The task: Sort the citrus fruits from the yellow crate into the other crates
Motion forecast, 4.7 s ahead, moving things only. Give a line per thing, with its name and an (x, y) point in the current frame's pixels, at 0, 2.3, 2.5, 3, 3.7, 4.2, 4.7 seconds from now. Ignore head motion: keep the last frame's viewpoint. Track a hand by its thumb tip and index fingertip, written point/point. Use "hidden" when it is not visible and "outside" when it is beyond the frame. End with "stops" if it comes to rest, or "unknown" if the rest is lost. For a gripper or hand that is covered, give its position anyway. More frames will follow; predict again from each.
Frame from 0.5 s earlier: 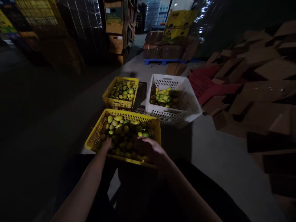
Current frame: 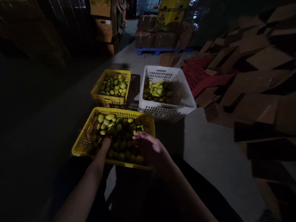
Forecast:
green-yellow mottled lemon: hidden (81, 123) (91, 126) (109, 129) (111, 131) (110, 131) (113, 130)
round yellow lemon: hidden (112, 122) (120, 108) (130, 135) (133, 131) (129, 132) (131, 132)
left hand: (111, 142)/(112, 137) (75, 120)/(84, 118) (86, 119)/(94, 120) (105, 123)/(114, 125) (116, 137)/(110, 123) (116, 139)/(110, 124) (106, 122)/(117, 127)
right hand: (140, 135)/(138, 134) (113, 118)/(113, 121) (121, 104)/(119, 106) (129, 136)/(128, 132) (127, 137)/(135, 123) (123, 139)/(132, 124) (135, 124)/(128, 131)

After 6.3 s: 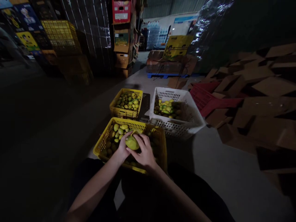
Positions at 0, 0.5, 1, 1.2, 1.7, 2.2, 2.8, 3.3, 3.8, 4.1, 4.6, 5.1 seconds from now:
green-yellow mottled lemon: (132, 143) (148, 133) (146, 131) (145, 132) (144, 131) (146, 132) (147, 131) (147, 135) (144, 135) (144, 136) (148, 132) (152, 136)
round yellow lemon: hidden (134, 133) (133, 129) (133, 129) (133, 129) (134, 129) (134, 131) (134, 133) (132, 133) (132, 134) (134, 132) (128, 135)
left hand: (134, 130)/(135, 132) (140, 141)/(137, 126) (129, 127)/(130, 126) (128, 126)/(131, 127) (134, 130)/(134, 128) (131, 128)/(132, 128) (133, 129)/(134, 128) (131, 128)/(133, 130) (128, 127)/(132, 130) (135, 133)/(136, 131) (139, 140)/(135, 126) (127, 126)/(134, 129)
right hand: (129, 147)/(132, 135) (143, 137)/(149, 127) (148, 134)/(147, 128) (149, 133)/(148, 128) (151, 130)/(148, 128) (150, 133)/(148, 130) (151, 131)/(148, 129) (150, 131)/(146, 132) (148, 131)/(145, 132) (143, 136)/(141, 135) (144, 137)/(148, 127) (155, 129)/(150, 127)

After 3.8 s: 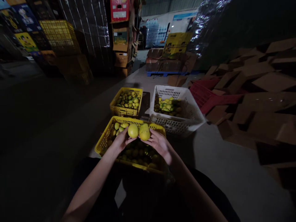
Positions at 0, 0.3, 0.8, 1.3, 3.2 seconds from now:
green-yellow mottled lemon: (145, 132) (145, 133) (148, 130) (153, 133) (137, 137)
round yellow lemon: (133, 131) (133, 131) (135, 130) (130, 132) (116, 130)
left hand: (129, 125)/(132, 128) (136, 130)/(137, 128) (140, 137)/(136, 123) (128, 124)/(135, 127) (114, 127)/(116, 121)
right hand: (149, 128)/(146, 130) (144, 133)/(142, 132) (145, 134)/(148, 124) (155, 125)/(151, 124) (142, 127)/(139, 129)

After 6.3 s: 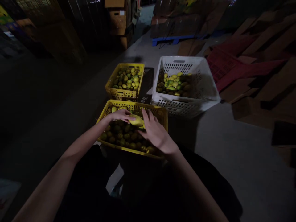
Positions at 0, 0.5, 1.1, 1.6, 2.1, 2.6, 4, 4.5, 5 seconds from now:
large bumpy yellow lemon: (136, 121) (163, 118) (162, 119) (151, 128) (148, 124) (143, 117) hidden hidden (138, 117)
smooth green lemon: hidden hidden hidden (118, 108) (124, 120) (128, 114) (130, 111) (127, 112) (126, 114)
left hand: (135, 120)/(133, 119) (130, 128)/(129, 129) (120, 131)/(120, 124) (114, 105)/(124, 103) (121, 111)/(126, 108) (124, 101)/(134, 98) (130, 102)/(131, 96) (126, 106)/(129, 103) (122, 106)/(126, 104)
right hand: (140, 129)/(142, 109) (158, 120)/(161, 112) (159, 122)/(163, 113) (149, 114)/(145, 118) (155, 113)/(149, 115) (149, 105)/(141, 105) unknown

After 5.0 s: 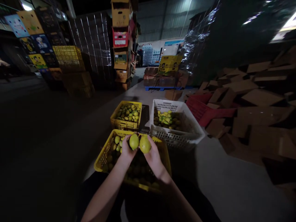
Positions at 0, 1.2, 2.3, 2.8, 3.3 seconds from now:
large bumpy yellow lemon: (145, 144) (149, 150) (152, 140) (149, 140) (150, 137)
smooth green lemon: (134, 141) (125, 142) (136, 135) (134, 135) (134, 136)
left hand: (131, 134)/(134, 132) (123, 135)/(128, 137) (132, 131)/(137, 128) (129, 132)/(135, 129) (129, 131)/(134, 130)
right hand: (149, 142)/(149, 139) (152, 142)/(151, 144) (156, 131)/(151, 132) (152, 134)/(152, 134) (157, 132)/(150, 132)

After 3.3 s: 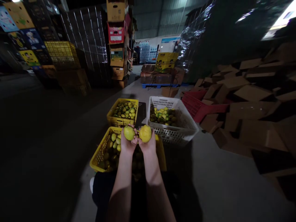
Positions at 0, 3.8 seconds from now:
large bumpy yellow lemon: (145, 133) (165, 146)
smooth green lemon: (129, 133) (127, 139)
left hand: (125, 127)/(129, 126) (124, 134)/(127, 133)
right hand: (152, 128)/(145, 127) (167, 136)/(163, 137)

